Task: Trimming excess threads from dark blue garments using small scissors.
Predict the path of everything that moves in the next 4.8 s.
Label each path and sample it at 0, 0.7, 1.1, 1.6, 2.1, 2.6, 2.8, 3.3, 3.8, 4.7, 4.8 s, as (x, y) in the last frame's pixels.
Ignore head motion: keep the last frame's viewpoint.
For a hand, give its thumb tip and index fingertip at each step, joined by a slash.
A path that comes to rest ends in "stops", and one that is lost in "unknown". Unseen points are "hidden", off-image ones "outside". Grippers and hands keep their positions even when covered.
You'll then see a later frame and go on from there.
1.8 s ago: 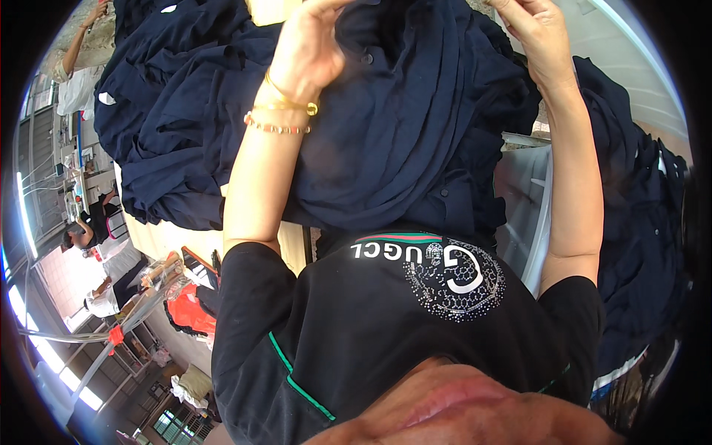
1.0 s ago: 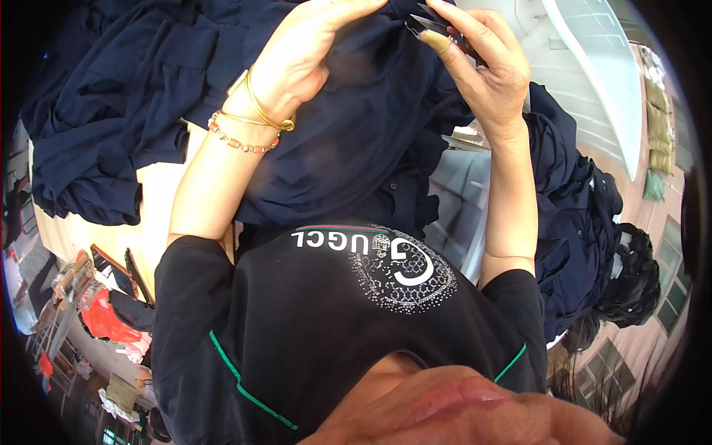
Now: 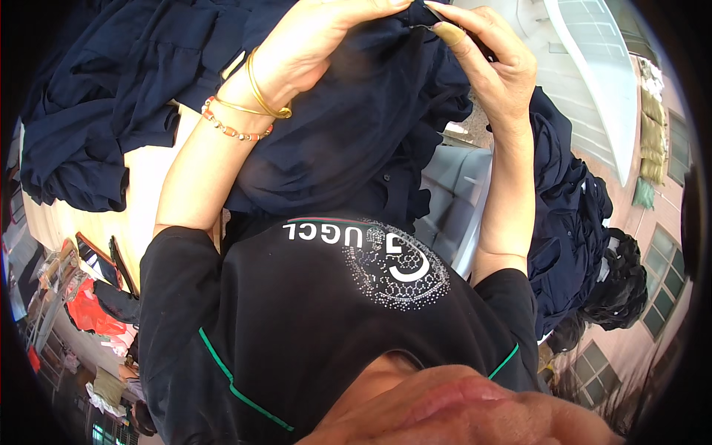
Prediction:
small thread scissors: (465, 31) (532, 39) (467, 39) (460, 34) (457, 34) (422, 25) (428, 25) (423, 19) (440, 21) (395, 39) (384, 49)
dark blue garment: (339, 111) (354, 102) (344, 113) (343, 116) (326, 107) (338, 109) (334, 111) (340, 110) (339, 113) (320, 120) (318, 125)
left hand: outside/(414, 9) (407, 3)/(430, 6) outside/(422, 7) outside/(416, 12) outside outside outside outside outside (302, 7)/(318, 5) (290, 2)/outside
right hand: (437, 32)/outside (511, 21)/(510, 6) (437, 46)/outside (441, 38)/(444, 1) (418, 43)/outside (400, 31)/outside (396, 34)/outside (403, 26)/outside (407, 20)/outside (372, 52)/(369, 18) (367, 62)/(361, 25)

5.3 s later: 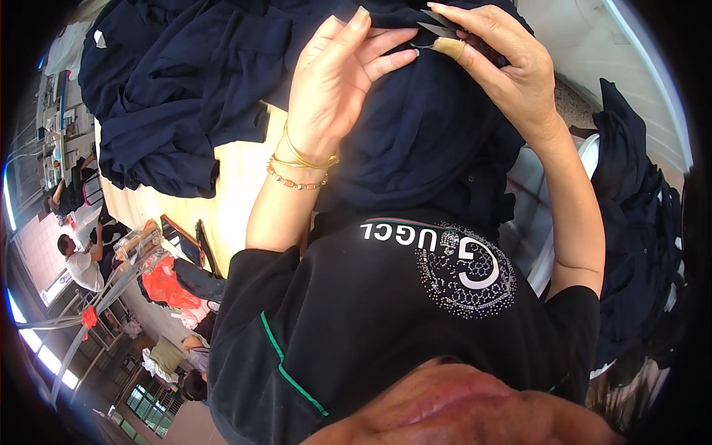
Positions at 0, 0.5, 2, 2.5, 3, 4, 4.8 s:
dark blue garment: (417, 117) (419, 119) (253, 85) (196, 68) stops
dark blue garment: hidden hidden hidden (476, 75) (454, 70) (430, 103) (436, 5)
right hand: (442, 47)/(434, 6) (444, 49)/(432, 4) (553, 5)/outside outside (600, 1)/outside outside unknown

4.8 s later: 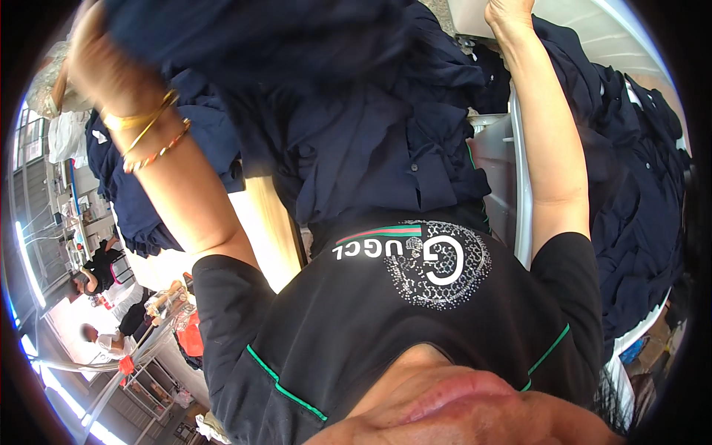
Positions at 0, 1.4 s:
dark blue garment: (278, 50) (344, 99)
left hand: (109, 8)/outside (294, 45)/(303, 42)
right hand: outside (396, 9)/outside

